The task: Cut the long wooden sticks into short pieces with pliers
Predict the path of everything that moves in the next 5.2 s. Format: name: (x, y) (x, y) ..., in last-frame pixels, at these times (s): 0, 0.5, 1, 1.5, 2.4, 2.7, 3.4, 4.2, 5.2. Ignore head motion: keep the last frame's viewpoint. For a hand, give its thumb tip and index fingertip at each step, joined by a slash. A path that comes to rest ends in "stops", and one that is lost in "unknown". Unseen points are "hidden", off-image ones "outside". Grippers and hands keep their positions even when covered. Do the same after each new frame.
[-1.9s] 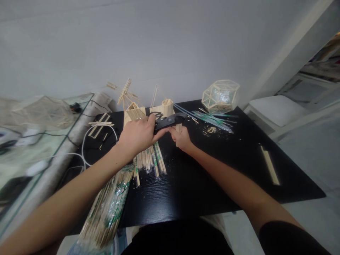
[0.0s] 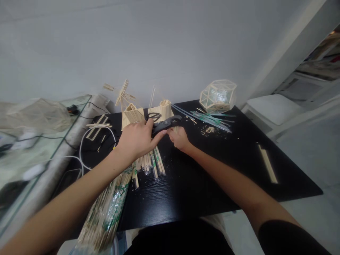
black cutting pliers: (165, 125) (163, 126) (160, 116) (171, 116) (160, 112) (163, 116) (161, 115) (134, 133) (136, 134)
bundle of bare wooden sticks: (176, 130) (175, 131) (172, 128) (173, 129) (168, 127) (169, 129) (168, 127) (172, 131) (172, 130)
left hand: (165, 131)/(151, 127) (164, 132)/(151, 126) (166, 129)/(156, 132) (177, 132)/(173, 129) (175, 129)/(171, 126) (175, 135)/(172, 131) (170, 127)/(169, 128) (142, 139)/(142, 141) (143, 140)/(143, 142)
right hand: (164, 127)/(172, 137) (163, 129)/(172, 139) (161, 132)/(172, 141) (159, 137)/(165, 138) (157, 141)/(168, 142) (160, 141)/(161, 140) (159, 133)/(166, 141) (171, 134)/(174, 132) (176, 134)/(172, 128)

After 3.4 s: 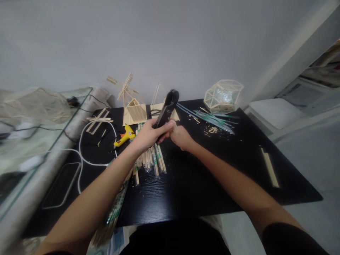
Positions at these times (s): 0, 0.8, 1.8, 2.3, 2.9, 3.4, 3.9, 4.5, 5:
black cutting pliers: (167, 112) (137, 128) (139, 130) (134, 129) (130, 128) (133, 128) (135, 130) (120, 126) (116, 126)
clear and green plastic chopstick wrapper: hidden hidden hidden hidden hidden (159, 149) (157, 148) (148, 151) (146, 151)
left hand: (175, 125)/(174, 126) (145, 136)/(145, 138) (145, 136)/(145, 138) (142, 135)/(142, 137) (138, 132)/(139, 135) (135, 134)/(140, 139) (143, 136)/(140, 142) (139, 133)/(135, 133) (134, 130)/(133, 136)
right hand: (162, 130)/(168, 139) (173, 132)/(176, 131) (178, 133)/(174, 126) (134, 206)/(138, 209) (147, 155)/(146, 154) (162, 152)/(161, 146) (157, 150)/(160, 153) (146, 161)/(148, 156) (145, 157)/(151, 160)

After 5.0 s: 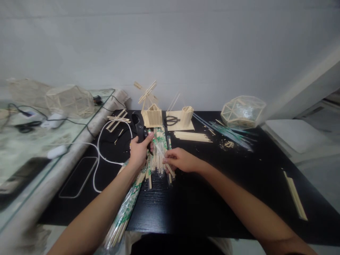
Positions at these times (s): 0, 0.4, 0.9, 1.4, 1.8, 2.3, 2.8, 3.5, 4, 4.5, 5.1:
black cutting pliers: (139, 127) (142, 128) (143, 131) (144, 130) (147, 132) (139, 129) (137, 130) (158, 134) (161, 135) (165, 140) (168, 140)
clear and green plastic chopstick wrapper: (163, 156) (165, 155) (171, 146) (170, 144) (169, 144) (177, 143) hidden hidden hidden hidden hidden
long wooden stick: hidden hidden hidden hidden hidden hidden (171, 140) (189, 157) (195, 152) (192, 150) (187, 149)
long wooden stick: hidden hidden hidden hidden hidden hidden (172, 141) (198, 161) (198, 161) (198, 161) hidden
left hand: (155, 133)/(152, 139) (156, 135)/(155, 142) (158, 136)/(157, 139) (158, 136)/(157, 139) (161, 138)/(160, 145) (152, 133)/(151, 136) (151, 132)/(149, 137) (165, 141)/(164, 147) (162, 142)/(161, 143) (165, 144)/(163, 142) (167, 147)/(163, 145)
right hand: (162, 162)/(167, 165) (163, 158)/(167, 161) (170, 147)/(171, 151) (171, 146)/(173, 151) (168, 145)/(171, 150) (186, 146)/(186, 151) (235, 128)/(235, 125) (184, 158)/(184, 157) (190, 151)/(187, 149) (185, 148)/(181, 145) (175, 139)/(178, 139)

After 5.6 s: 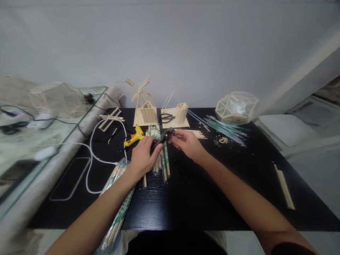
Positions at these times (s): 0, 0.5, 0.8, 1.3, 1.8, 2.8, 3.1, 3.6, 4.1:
long wooden stick: (179, 145) (177, 143) (177, 142) (178, 141) stops
left hand: (161, 144)/(158, 142) (161, 144)/(158, 144) (161, 143)/(157, 146) (160, 143)/(155, 145) (161, 144)/(157, 146) (161, 144)/(156, 149) stops

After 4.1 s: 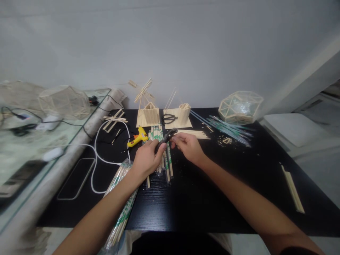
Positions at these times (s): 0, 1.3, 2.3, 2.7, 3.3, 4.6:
long wooden stick: (179, 140) (183, 139) (256, 108) (209, 139) (191, 156) (181, 142)
left hand: (164, 144)/(160, 150) (164, 143)/(155, 147) (164, 145)/(155, 148) (162, 142)/(156, 143) (164, 144)/(157, 139) (165, 145)/(157, 142)
right hand: (171, 137)/(173, 145) (173, 136)/(171, 136) (245, 106)/(249, 105) (200, 115)/(197, 117) (172, 138)/(169, 141) (172, 140)/(171, 146)

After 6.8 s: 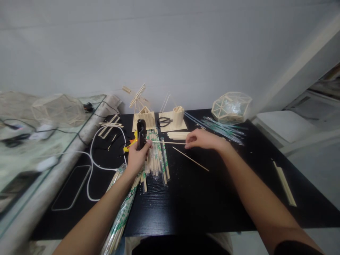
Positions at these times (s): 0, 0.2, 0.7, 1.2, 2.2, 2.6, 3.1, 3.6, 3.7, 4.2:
black cutting pliers: (141, 135) (138, 134) (139, 135) (141, 135) (165, 130) (160, 126) (157, 127) (162, 130) (162, 131) (156, 131)
long wooden stick: (168, 142) (167, 143) (167, 145) (168, 147) (172, 147) (171, 149) (170, 149) (171, 149) (171, 149) (169, 146)
trimmed wooden stick: hidden hidden (179, 139) (178, 138) (174, 142) (172, 143) (171, 147) (172, 149) (172, 149) (170, 147)
left hand: (151, 140)/(150, 143) (149, 140)/(148, 143) (150, 141)/(148, 143) (151, 142)/(149, 144) (168, 138)/(166, 138) (169, 136)/(166, 136) (171, 139)/(167, 137) (173, 142)/(169, 142) (173, 143)/(169, 142) (155, 141)/(153, 133)
right hand: (185, 147)/(187, 145) (190, 141)/(188, 139) (187, 142)/(187, 140) (189, 139)/(187, 142) (168, 149)/(169, 145) (168, 150)/(170, 150) (169, 153)/(170, 153) (171, 155)/(172, 158) stops

